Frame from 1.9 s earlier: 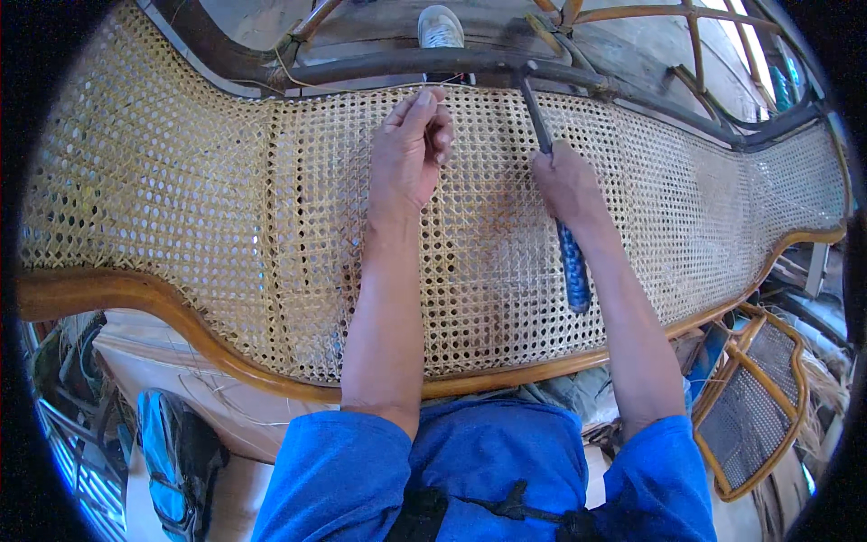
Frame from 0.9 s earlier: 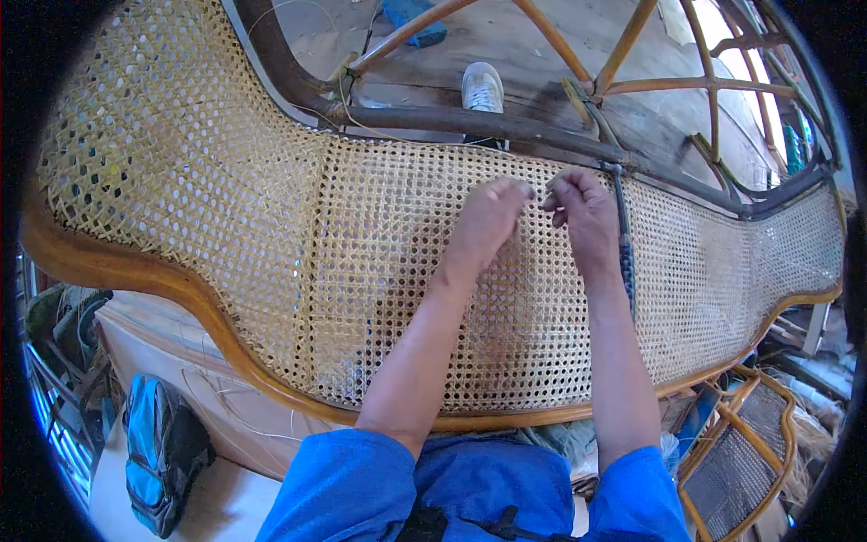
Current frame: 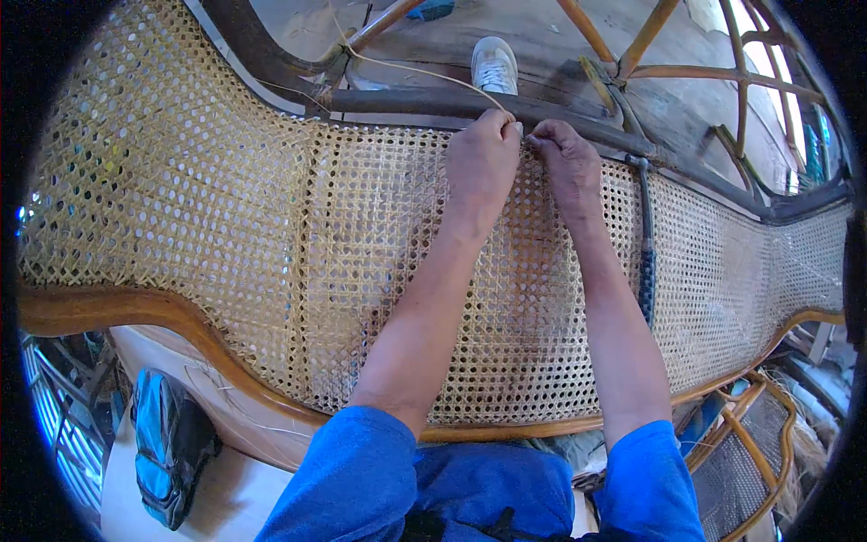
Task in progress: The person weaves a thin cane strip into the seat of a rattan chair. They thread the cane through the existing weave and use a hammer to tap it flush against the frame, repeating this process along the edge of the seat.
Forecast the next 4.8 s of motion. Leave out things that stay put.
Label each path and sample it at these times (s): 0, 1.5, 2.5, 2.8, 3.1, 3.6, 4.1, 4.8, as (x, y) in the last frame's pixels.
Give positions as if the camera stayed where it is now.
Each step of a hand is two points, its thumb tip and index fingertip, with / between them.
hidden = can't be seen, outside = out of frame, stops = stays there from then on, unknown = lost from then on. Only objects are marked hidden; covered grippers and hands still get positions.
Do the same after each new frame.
hammer with blue grip: (648, 241) (648, 241) (648, 241) (648, 241) (648, 241) (648, 241) (648, 241) (647, 261)
long thin cane strip: (413, 69) (407, 73) (423, 48) (421, 49) (423, 61) (425, 60) (421, 65) (361, 33)
right hand: (537, 139)/(537, 130) (541, 135)/(537, 126) (535, 139)/(527, 132) (535, 140)/(530, 130) (532, 136)/(531, 126) (533, 141)/(526, 130) (536, 149)/(531, 141) (641, 259)/(658, 244)

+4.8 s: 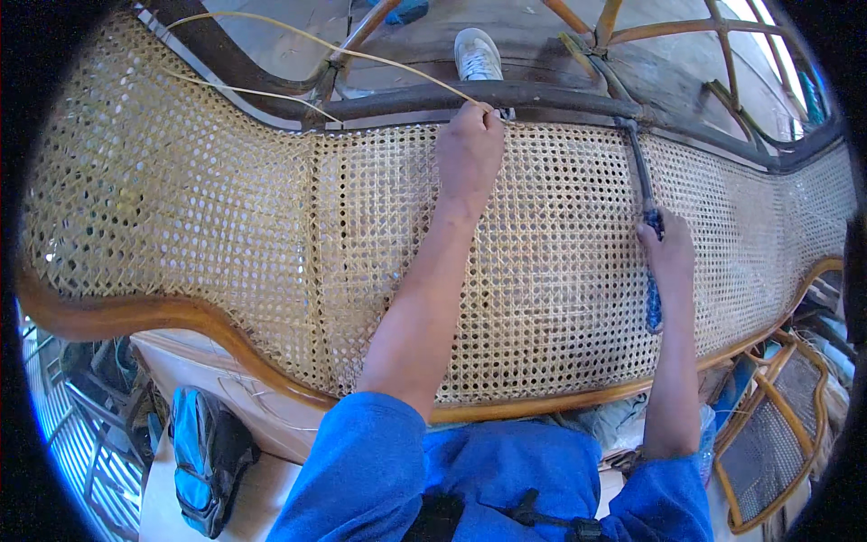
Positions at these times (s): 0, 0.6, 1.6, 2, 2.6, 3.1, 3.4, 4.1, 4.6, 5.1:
hammer with blue grip: (652, 224) (591, 201) (574, 204) (603, 191) (609, 156) (602, 162) (613, 159) (603, 216) (647, 222) (576, 211)
long thin cane strip: (339, 49) (400, 44) (410, 49) (406, 60) (437, 65) (433, 66) (440, 63) (446, 51) (441, 42) (399, 46)
right hand: (647, 223)/(662, 206) (583, 218)/(593, 213) (566, 198)/(573, 209) (601, 199)/(612, 193) (602, 159)/(620, 161) (596, 158)/(623, 172) (611, 159)/(626, 185) (593, 222)/(595, 228) (636, 232)/(647, 209) (567, 226)/(571, 223)

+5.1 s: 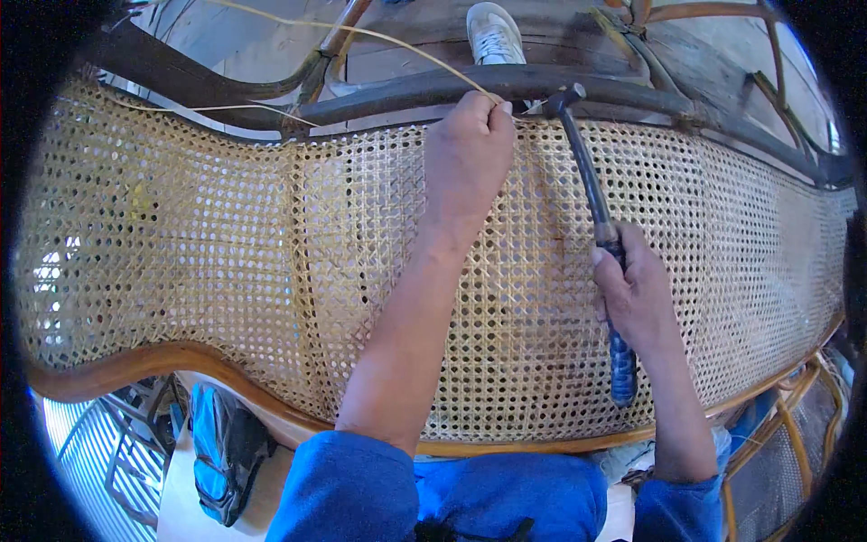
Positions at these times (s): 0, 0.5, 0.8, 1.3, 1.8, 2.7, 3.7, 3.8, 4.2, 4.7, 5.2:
hammer with blue grip: (608, 241) (607, 229) (601, 233) (608, 227) (604, 237) (632, 233) (709, 242) stops
long thin cane strip: (371, 33) (389, 40) (391, 38) (412, 39) (418, 38) (385, 29) (366, 89) stops
bunch of small wooden pegs: hidden hidden hidden hidden hidden hidden (517, 272) (515, 285) (501, 329) hidden hidden
small wooden peg: hidden hidden hidden hidden hidden hidden hidden hidden (554, 302) (585, 361) (595, 290)
left hand: (505, 107)/(497, 106) (505, 110)/(498, 111) (509, 107)/(498, 106) (509, 107)/(502, 109) (511, 108)/(500, 107) (504, 100)/(495, 100) (489, 200)/(559, 202) (486, 212)/(549, 222) (484, 257)/(529, 281) (579, 348)/(573, 361) (585, 292)/(587, 294)
right hand: (596, 252)/(601, 245) (590, 252)/(602, 240) (587, 254)/(599, 241) (589, 252)/(601, 246) (593, 254)/(604, 245) (619, 251)/(627, 243) (620, 290)/(619, 273) (620, 284)/(620, 263) (558, 306)/(550, 295) (598, 363)/(593, 363) (610, 282)/(605, 276)

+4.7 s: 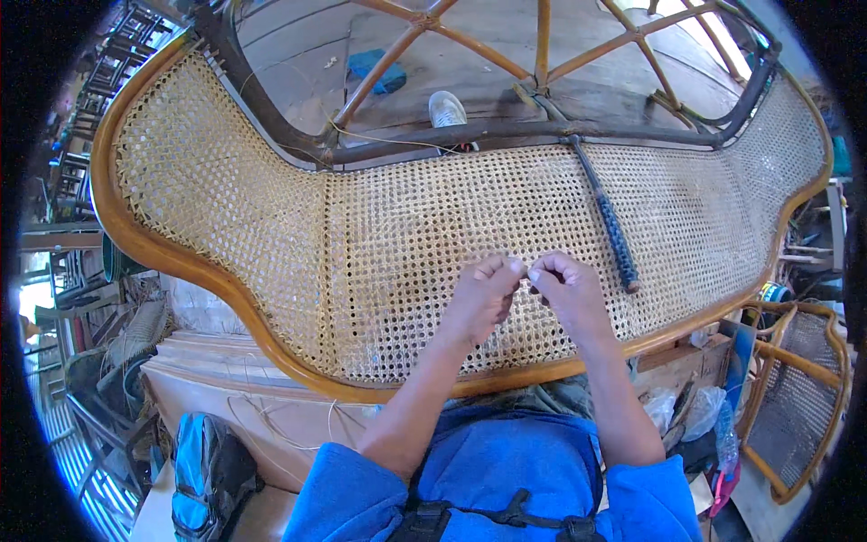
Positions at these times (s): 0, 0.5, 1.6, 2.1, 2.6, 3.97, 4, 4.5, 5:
long thin cane strip: (377, 140) (377, 140) (377, 140) (377, 140) (377, 140) (389, 112) stops
small wooden peg: (526, 272) (507, 219) (452, 138) (452, 132) (452, 132) (445, 145) stops
left hand: (518, 261)/(518, 275) (515, 235)/(520, 243) (462, 153)/(458, 155) (463, 150)/(469, 157) (463, 151)/(470, 160) (437, 140)/(436, 144) (437, 141)/(436, 144) (442, 142)/(442, 148) (444, 143)/(446, 147)
right hand: (535, 270)/(533, 275) (528, 222)/(525, 222) (476, 147)/(476, 140) (478, 144)/(473, 143) (480, 143)/(474, 149) (471, 154)/(468, 147) stops

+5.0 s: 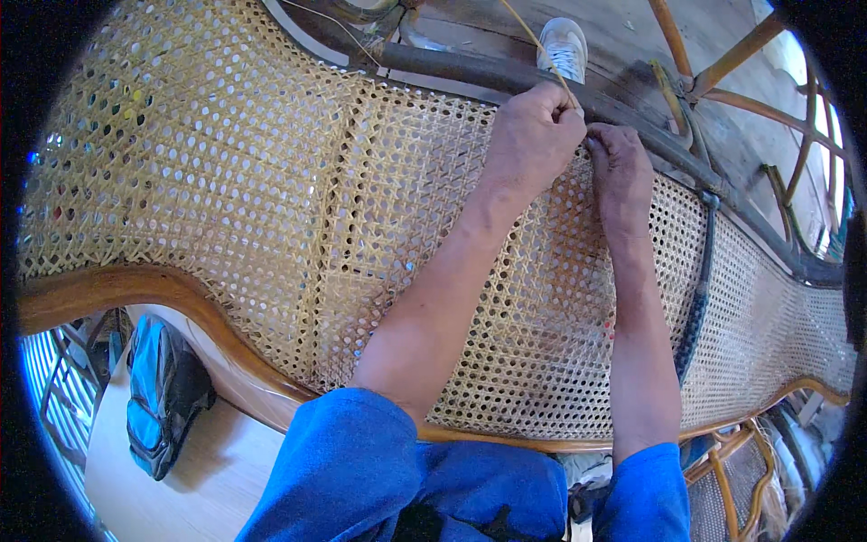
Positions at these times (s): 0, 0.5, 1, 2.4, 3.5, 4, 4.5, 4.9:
hammer with blue grip: (703, 289) (703, 289) (703, 289) (658, 262) (625, 255) (632, 256) (632, 251) (628, 257)
long thin cane strip: (530, 33) (551, 37) (516, 43) (527, 38) (535, 45) stops
left hand: (576, 113)/(572, 116) (585, 121)/(580, 118) (557, 112)/(553, 109) (558, 116)/(546, 116) (563, 115)/(547, 115) stops
right hand: (593, 140)/(590, 126) (595, 144)/(593, 129) (606, 139)/(602, 114) (637, 253)/(638, 258) (617, 230)/(601, 253) (624, 237)/(619, 253) (619, 243)/(629, 258) (614, 243)/(624, 259)

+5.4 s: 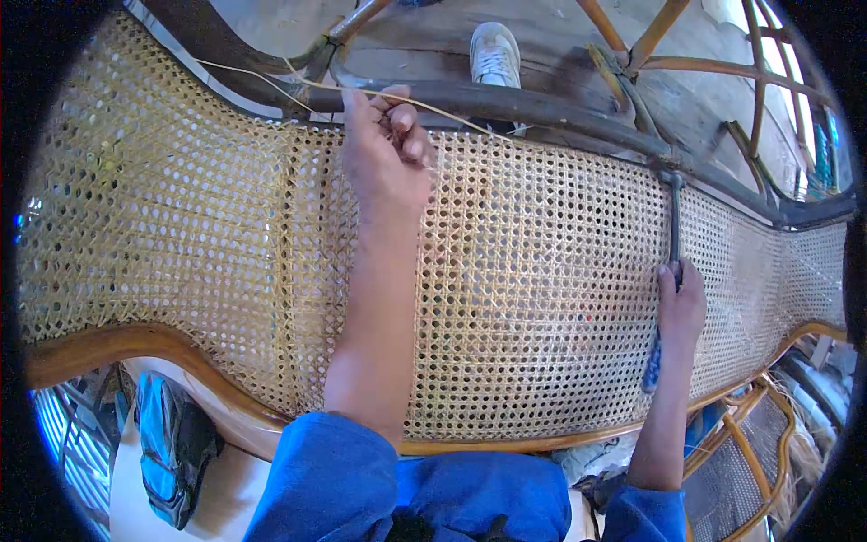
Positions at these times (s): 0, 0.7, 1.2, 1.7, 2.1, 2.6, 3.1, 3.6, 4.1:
long thin cane strip: (379, 95) (353, 105) (353, 105) (353, 105) hidden hidden hidden hidden hidden
left hand: (348, 88)/(400, 93) (419, 90)/(535, 103) (438, 95)/(548, 112) (569, 217)/(592, 229) (547, 335)/(547, 331) (534, 362)/(524, 370) (558, 436)/(545, 429) (569, 438)/(564, 433) (559, 395)/(552, 383)
right hand: (666, 269)/(681, 259) (560, 178)/(559, 162) (513, 159)/(525, 154) (586, 248)/(586, 245) (557, 371)/(562, 361) (537, 406)/(536, 397) (594, 431)/(588, 424) (593, 442)/(586, 434) (594, 413)/(592, 404)

